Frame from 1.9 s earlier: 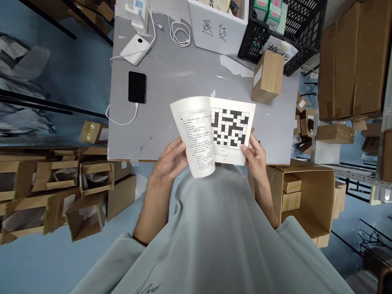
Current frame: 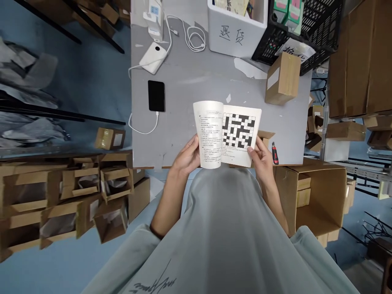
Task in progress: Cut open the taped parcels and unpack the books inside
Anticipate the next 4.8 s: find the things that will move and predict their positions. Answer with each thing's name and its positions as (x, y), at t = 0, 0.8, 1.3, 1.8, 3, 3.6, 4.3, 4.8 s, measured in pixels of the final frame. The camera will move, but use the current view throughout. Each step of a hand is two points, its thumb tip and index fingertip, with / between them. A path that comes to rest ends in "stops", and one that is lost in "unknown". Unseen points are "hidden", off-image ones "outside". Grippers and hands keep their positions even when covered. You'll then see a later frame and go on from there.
black crossword puzzle book: (225, 135) (215, 141) (221, 143) (232, 141) (242, 142) (242, 144) (249, 138) (252, 134)
left hand: (200, 134)/(206, 136) (186, 143)/(191, 143) (205, 149)/(206, 153) (247, 153)/(239, 149) (250, 152)/(242, 145) (251, 156)/(248, 151) (256, 154)/(249, 148) (278, 169)/(280, 158)
right hand: (248, 146)/(250, 127) (231, 153)/(229, 139) (248, 155)/(242, 139) (244, 163)/(248, 142) (277, 154)/(268, 147) (285, 156)/(273, 152) (283, 152)/(270, 152) (267, 153)/(261, 146)

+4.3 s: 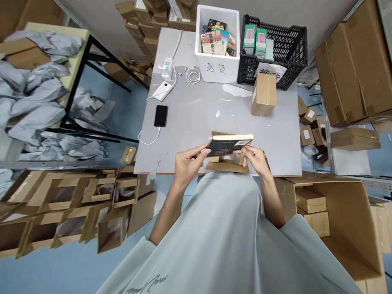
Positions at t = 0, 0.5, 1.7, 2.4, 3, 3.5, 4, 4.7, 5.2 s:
black crossword puzzle book: (230, 145) (235, 141) (211, 139) (221, 115) (211, 44) (211, 44) (211, 44) (211, 44) hidden
opened cardboard box with plastic padding: (228, 160) (228, 160) (228, 160) (228, 160) (228, 160) (228, 150) (199, 157) (83, 225) (12, 284)
left hand: (209, 149)/(209, 146) (235, 165)/(240, 156) (217, 141)/(222, 140) (205, 113)/(208, 110) (194, 96)/(194, 97) (208, 150)/(211, 157) (184, 175)/(187, 174) (83, 250)/(106, 231) outside/(51, 288)
right hand: (240, 148)/(235, 152) (236, 154)/(235, 149) (207, 157)/(199, 152) (225, 117)/(229, 109) (237, 100)/(238, 99) (248, 160)/(245, 160) (226, 161)/(225, 158) (125, 197)/(140, 184) (23, 263)/(53, 242)

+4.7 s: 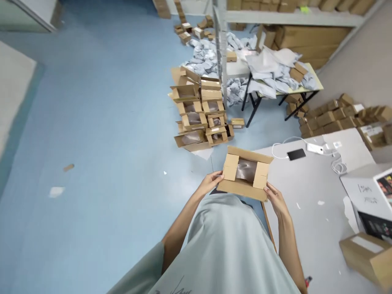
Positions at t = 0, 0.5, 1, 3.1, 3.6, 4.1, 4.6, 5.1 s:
opened cardboard box with plastic padding: (246, 172) (195, 140) (161, 115) (153, 97) (153, 97) (153, 97) hidden hidden
left hand: (226, 176)/(226, 172) (176, 150)/(182, 150) (139, 120)/(146, 129) (124, 91)/(127, 95) (84, 89)/(91, 97) (74, 109)/(98, 118) (131, 215)/(153, 203) (218, 286)/(225, 262)
right hand: (264, 186)/(263, 180) (214, 146)/(216, 145) (177, 110)/(180, 115) (151, 90)/(156, 92) (110, 85)/(118, 94) (81, 111)/(107, 120) (118, 251)/(145, 229) outside

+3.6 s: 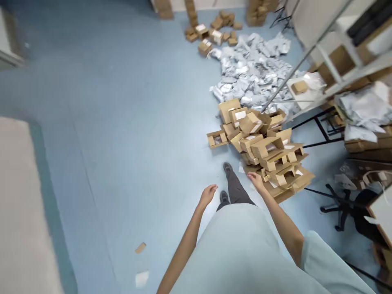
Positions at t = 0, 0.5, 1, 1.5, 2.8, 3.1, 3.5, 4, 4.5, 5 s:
left hand: (221, 184)/(219, 186) (295, 241)/(281, 227) outside outside outside outside outside outside outside outside
right hand: (246, 172)/(247, 175) (333, 254)/(310, 235) outside outside outside outside outside outside outside outside

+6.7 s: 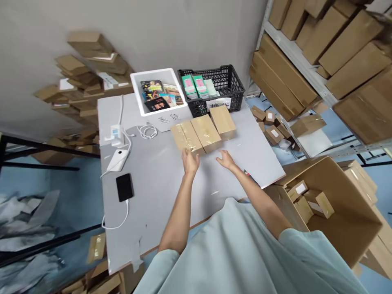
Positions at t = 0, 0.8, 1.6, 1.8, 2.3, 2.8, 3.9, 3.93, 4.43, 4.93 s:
taped cardboard parcel with orange-marked label: (198, 167) (187, 139) stops
small taped parcel with blue-marked label: (298, 198) (298, 198) (289, 194) (285, 193) (292, 189) (294, 193) (299, 179) (294, 179) (199, 192) (205, 175)
long taped cardboard parcel: (319, 204) (319, 204) (317, 198) (317, 197) (314, 200) (313, 203) (332, 187) (328, 183) (236, 172) (227, 171)
right hand: (216, 159)/(219, 152) (315, 222)/(312, 219) (315, 197)/(321, 196) (316, 197)/(322, 195) (310, 197)/(319, 195) (308, 204)/(316, 196) (330, 198)/(360, 192) (327, 195)/(354, 186) (234, 173)/(248, 154) (224, 170)/(232, 158)

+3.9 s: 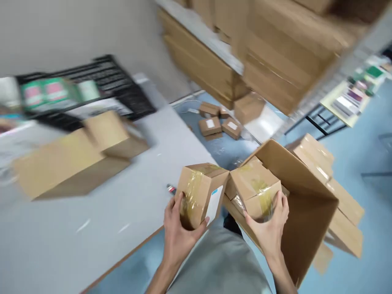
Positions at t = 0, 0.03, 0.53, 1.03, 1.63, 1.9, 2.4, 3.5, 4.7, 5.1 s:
small taped parcel with blue-marked label: (201, 194) (188, 198) outside (47, 233) (48, 232) (21, 249) hidden outside outside outside
long taped cardboard parcel: (256, 188) (246, 187) (87, 218) (105, 208) (105, 211) (107, 209) (107, 210) (140, 130) (129, 116) (124, 117)
left hand: (203, 215)/(181, 192) (193, 218)/(168, 197) (47, 274)/outside (75, 231)/(55, 233) (90, 231)/(48, 244) (63, 246)/(18, 258) unknown
right hand: (245, 210)/(279, 190) (237, 208)/(270, 186) (84, 220)/(121, 179) (103, 208)/(124, 184) (93, 230)/(121, 193) (98, 227)/(123, 191) (99, 228)/(123, 191) (138, 140)/(148, 121) (129, 130)/(146, 117) (69, 171)/(97, 146)

